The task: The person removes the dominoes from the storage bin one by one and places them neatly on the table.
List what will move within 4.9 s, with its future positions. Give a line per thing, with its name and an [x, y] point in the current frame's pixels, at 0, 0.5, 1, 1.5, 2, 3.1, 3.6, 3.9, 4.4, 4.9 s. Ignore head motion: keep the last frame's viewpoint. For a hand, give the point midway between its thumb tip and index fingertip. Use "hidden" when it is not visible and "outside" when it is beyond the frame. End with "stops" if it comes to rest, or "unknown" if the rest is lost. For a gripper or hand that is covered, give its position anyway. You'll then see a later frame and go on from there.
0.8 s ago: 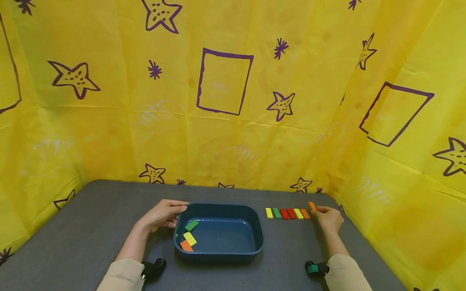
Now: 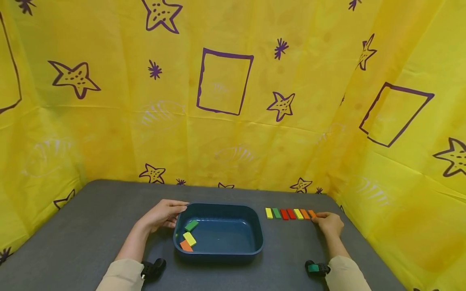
right hand: [315, 219] [314, 219] [314, 218] [319, 213] [304, 204] [234, 203] [206, 214] [194, 220] [191, 227] [192, 231]

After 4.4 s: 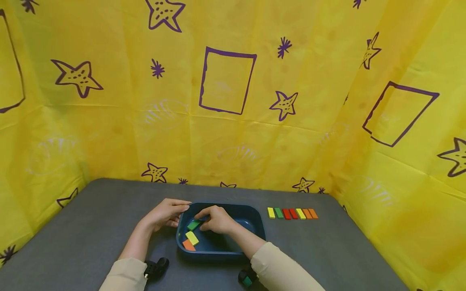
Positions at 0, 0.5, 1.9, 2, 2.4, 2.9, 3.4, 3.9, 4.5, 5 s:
green domino: [194, 225] [194, 227] [216, 202] [220, 199] [234, 195] [257, 191] [281, 190] [302, 193] [321, 205] [320, 211]
right hand: [193, 227] [194, 230] [217, 208] [221, 205] [236, 200] [259, 196] [283, 195] [304, 198] [325, 212] [324, 216]

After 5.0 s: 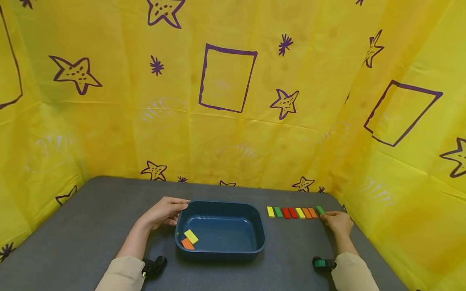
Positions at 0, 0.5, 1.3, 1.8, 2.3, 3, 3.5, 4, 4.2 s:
right hand: [324, 216] [323, 217] [322, 218] [324, 216] [306, 199] [261, 192] [229, 206] [200, 224] [191, 227]

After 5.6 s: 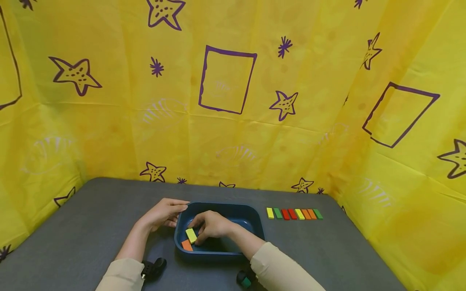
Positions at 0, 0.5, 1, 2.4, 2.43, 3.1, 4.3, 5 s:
yellow domino: [191, 235] [196, 225] [210, 216] [280, 196] [281, 196] [317, 200] [324, 211] [324, 213]
right hand: [188, 238] [192, 229] [206, 217] [279, 200] [280, 200] [315, 206] [328, 218] [333, 222]

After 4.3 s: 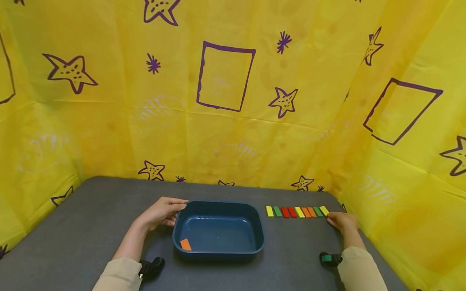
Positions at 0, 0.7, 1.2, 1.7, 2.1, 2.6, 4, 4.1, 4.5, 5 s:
right hand: [328, 217] [333, 221] [330, 215] [298, 193] [268, 191] [235, 200] [181, 246] [182, 247] [184, 249] [184, 243]

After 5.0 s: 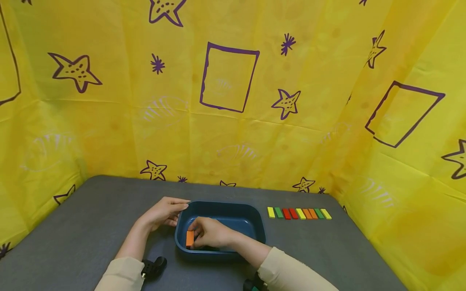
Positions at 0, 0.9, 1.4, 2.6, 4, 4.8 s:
orange domino: [190, 238] [212, 214] [237, 201] [315, 198] [334, 214] [332, 214]
right hand: [186, 243] [208, 216] [235, 201] [314, 203] [335, 219] [336, 219]

